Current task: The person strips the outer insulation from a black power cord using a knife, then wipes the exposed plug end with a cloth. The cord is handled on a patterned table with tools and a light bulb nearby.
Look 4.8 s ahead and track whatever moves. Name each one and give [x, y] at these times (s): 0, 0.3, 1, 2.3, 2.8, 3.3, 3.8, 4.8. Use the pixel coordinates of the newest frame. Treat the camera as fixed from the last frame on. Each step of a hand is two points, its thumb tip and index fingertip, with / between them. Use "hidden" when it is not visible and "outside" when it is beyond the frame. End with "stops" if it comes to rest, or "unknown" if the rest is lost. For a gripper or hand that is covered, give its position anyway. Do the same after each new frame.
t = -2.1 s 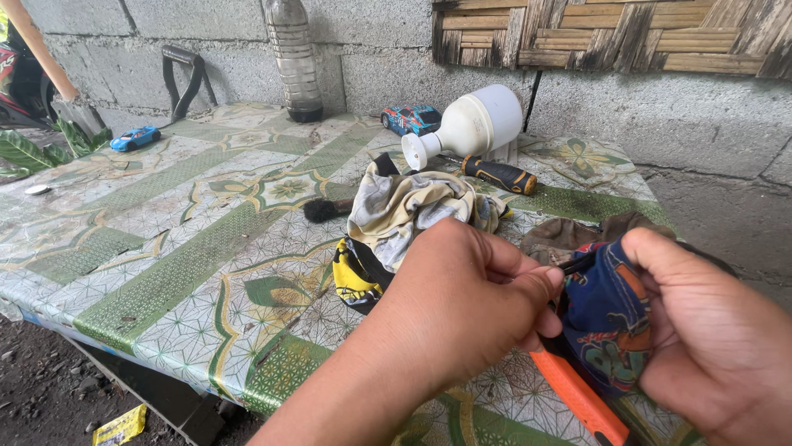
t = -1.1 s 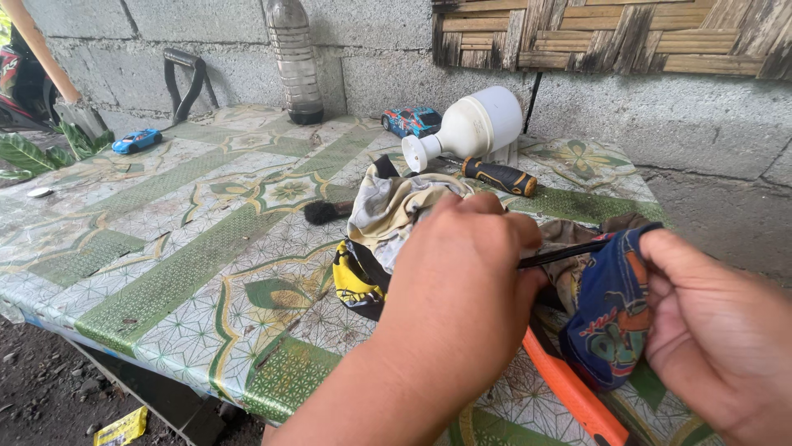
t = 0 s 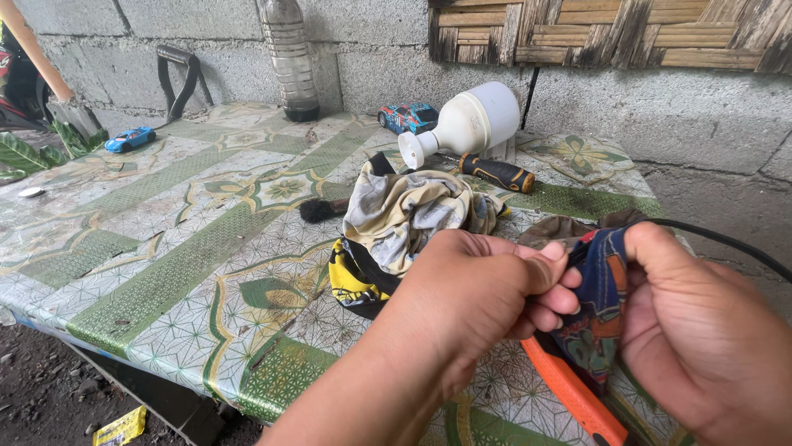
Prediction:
black power cord with plug: [693, 229] [654, 237] [562, 225] [603, 203] [578, 165] [494, 65] [409, 10] [474, 118]
blue and brown rag: hidden [573, 300] hidden [631, 88] [647, 121] stops
left hand: [566, 256]/[567, 285] [558, 259]/[547, 281] [513, 246]/[532, 251] [436, 188]/[451, 207] [386, 140]/[399, 154] [381, 139]/[347, 149] [456, 29]/[340, 49] [439, 107]/[439, 147]
right hand: [613, 242]/[568, 260] [584, 260]/[543, 270] [658, 210]/[624, 212] [630, 6]/[606, 20] [676, 255]/[676, 258] [580, 90]/[569, 119] [466, 58]/[439, 44] [507, 144]/[508, 137]

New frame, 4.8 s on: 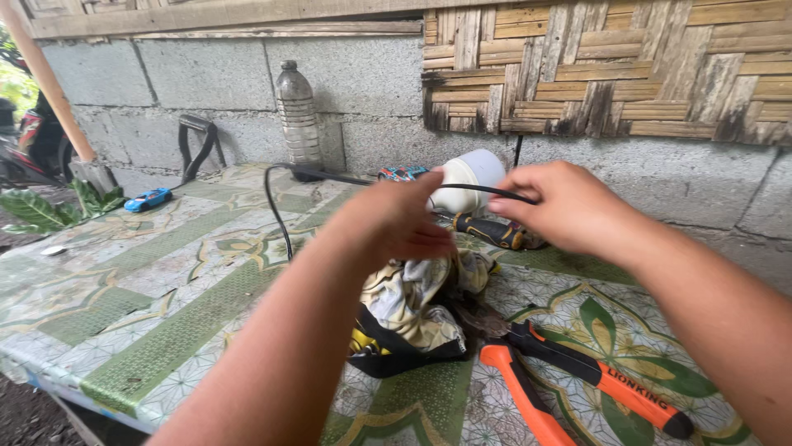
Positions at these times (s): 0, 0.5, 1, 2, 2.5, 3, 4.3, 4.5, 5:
black power cord with plug: [464, 187] [396, 194] [354, 214] [395, 346] [409, 398] [470, 254] [518, 275] [518, 282] [533, 299]
cream patterned rag with black trim: [408, 304] [408, 304] [408, 304] [408, 304] [408, 304] [387, 266] [601, 336] [588, 331] [589, 361]
left hand: [433, 179]/[434, 211] [347, 177]/[353, 181] [456, 191]/[480, 214] [459, 213]/[435, 243] [487, 301]/[489, 298] [455, 303]/[461, 292] [498, 282]/[518, 296] [499, 289]/[519, 305] [513, 303]/[529, 333]
right hand: [494, 210]/[495, 203] [516, 247]/[515, 236] [480, 220]/[469, 198] [455, 347]/[452, 324] [505, 353]/[457, 350] [472, 261]/[454, 235] [596, 247]/[589, 248] [596, 220]/[568, 234] [572, 290]/[533, 295]

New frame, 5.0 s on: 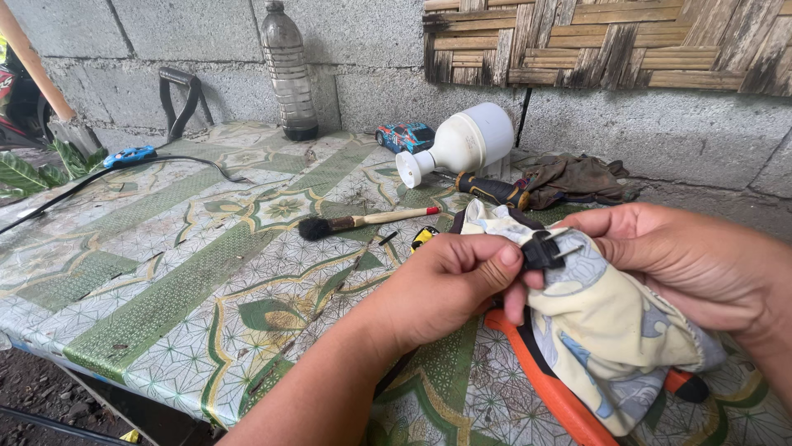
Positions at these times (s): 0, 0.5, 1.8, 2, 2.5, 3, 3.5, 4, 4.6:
black power cord with plug: [540, 253] [527, 262] [533, 255] [533, 253] [506, 225] [509, 226] [514, 228] [516, 230] [528, 260]
cream patterned rag with black trim: [600, 316] [592, 319] [593, 312] [595, 311] [598, 319] [606, 315] [605, 309] [607, 284] [593, 316]
left hand: [518, 257]/[534, 289] [516, 262]/[513, 303] [520, 263]/[522, 298] [519, 262]/[523, 295] [489, 219]/[506, 265] [496, 231]/[504, 268] [498, 232]/[511, 270] [501, 235]/[517, 271] [519, 267]/[516, 303]
right hand: [583, 242]/[539, 250] [575, 247]/[546, 245] [587, 238]/[542, 240] [587, 222]/[536, 239] [601, 242]/[564, 234] [604, 247]/[591, 264] [571, 196]/[559, 194] [630, 191]/[592, 182] [568, 241]/[521, 244]

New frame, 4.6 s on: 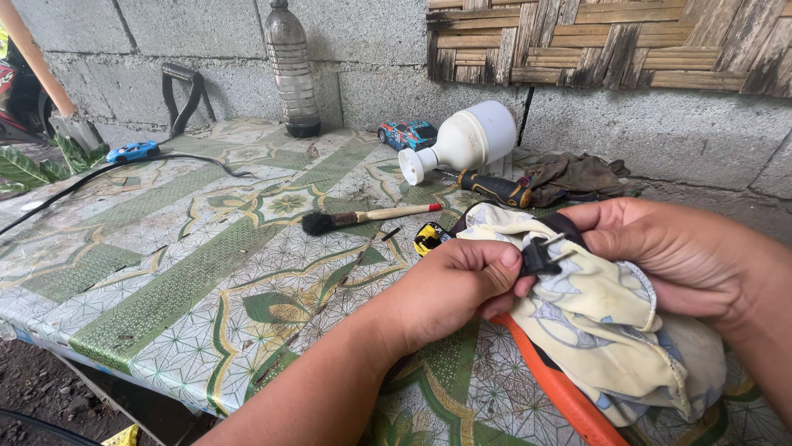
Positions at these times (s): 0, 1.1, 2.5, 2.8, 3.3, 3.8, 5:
black power cord with plug: [536, 259] [543, 258] [531, 240] [518, 232] [528, 233] [522, 234] [533, 259]
cream patterned rag with black trim: [600, 316] [605, 315] [608, 308] [577, 309] [572, 307] [568, 309] [584, 319]
left hand: [526, 265]/[523, 301] [530, 261]/[528, 300] [516, 252]/[536, 264] [510, 245]/[524, 251] [519, 260]/[523, 244] [518, 260]/[523, 245] [523, 263]/[521, 301]
right hand: [577, 240]/[528, 242] [597, 233]/[541, 243] [603, 257]/[546, 237] [570, 233]/[541, 227] [568, 215]/[529, 222] [569, 228]/[537, 236] [581, 242]/[540, 250]

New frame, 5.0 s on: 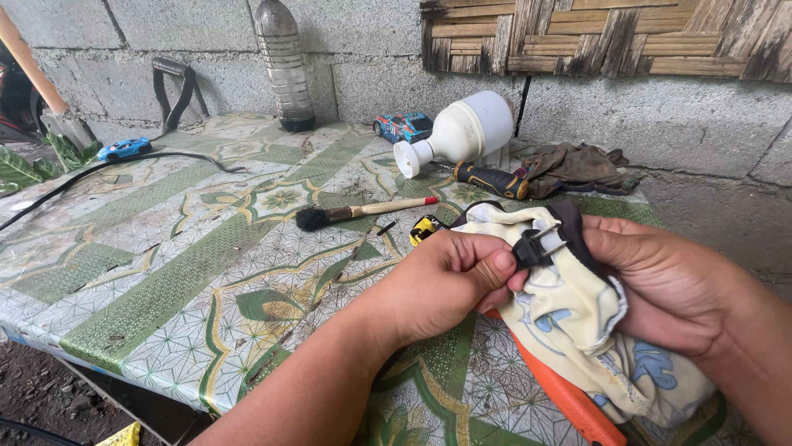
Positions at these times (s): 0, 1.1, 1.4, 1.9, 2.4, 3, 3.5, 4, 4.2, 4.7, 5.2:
black power cord with plug: [530, 250] [531, 254] [535, 251] [531, 246] [526, 239] [526, 232] [541, 257] [528, 237] [527, 236] [531, 242] [544, 248]
left hand: [519, 255]/[518, 293] [517, 257]/[513, 295] [522, 253]/[520, 292] [517, 248]/[518, 290] [514, 249]/[517, 284] [511, 245]/[511, 278] [524, 258]/[524, 294] [514, 251]/[524, 258] [521, 256]/[526, 262] [533, 268]/[510, 279] [542, 275]/[511, 283]
right hand: [578, 232]/[537, 241] [576, 224]/[532, 245] [573, 228]/[533, 249] [585, 237]/[536, 251] [588, 223]/[538, 241] [602, 227]/[545, 231] [589, 229]/[533, 248] [594, 226]/[544, 235] [580, 227]/[544, 232] [577, 232]/[550, 234] [584, 241]/[563, 248]

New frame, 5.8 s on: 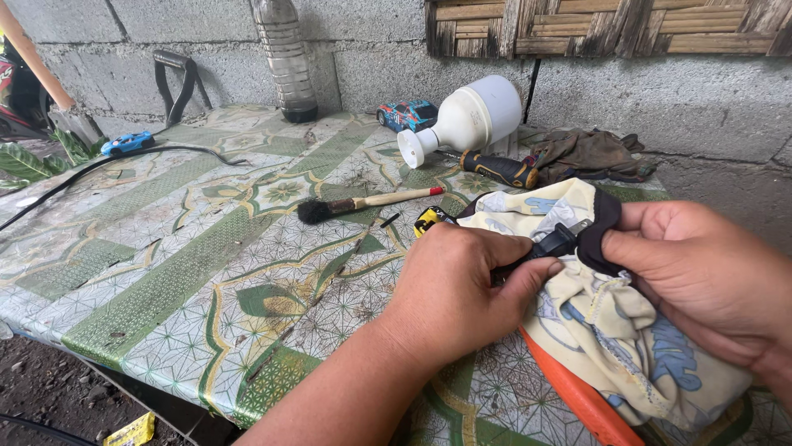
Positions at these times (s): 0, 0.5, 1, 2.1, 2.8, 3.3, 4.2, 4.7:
black power cord with plug: [554, 243] [551, 238] [551, 236] [558, 253] [568, 249] [552, 219] [577, 251] [588, 258]
cream patterned rag with black trim: [600, 304] [595, 302] [590, 298] [599, 301] [613, 290] [607, 287] [612, 302] [618, 304]
left hand: [551, 275]/[521, 279] [548, 270]/[522, 273] [551, 267]/[523, 276] [556, 280]/[524, 285] [564, 277]/[532, 284] [543, 232]/[521, 253] [552, 257]/[539, 281] [563, 267]/[549, 288]
right hand: [592, 236]/[564, 238] [588, 237]/[558, 239] [587, 233]/[558, 239] [589, 244]/[561, 236] [626, 212]/[584, 226] [628, 221]/[589, 219] [626, 228]/[554, 223] [633, 222]/[565, 230]

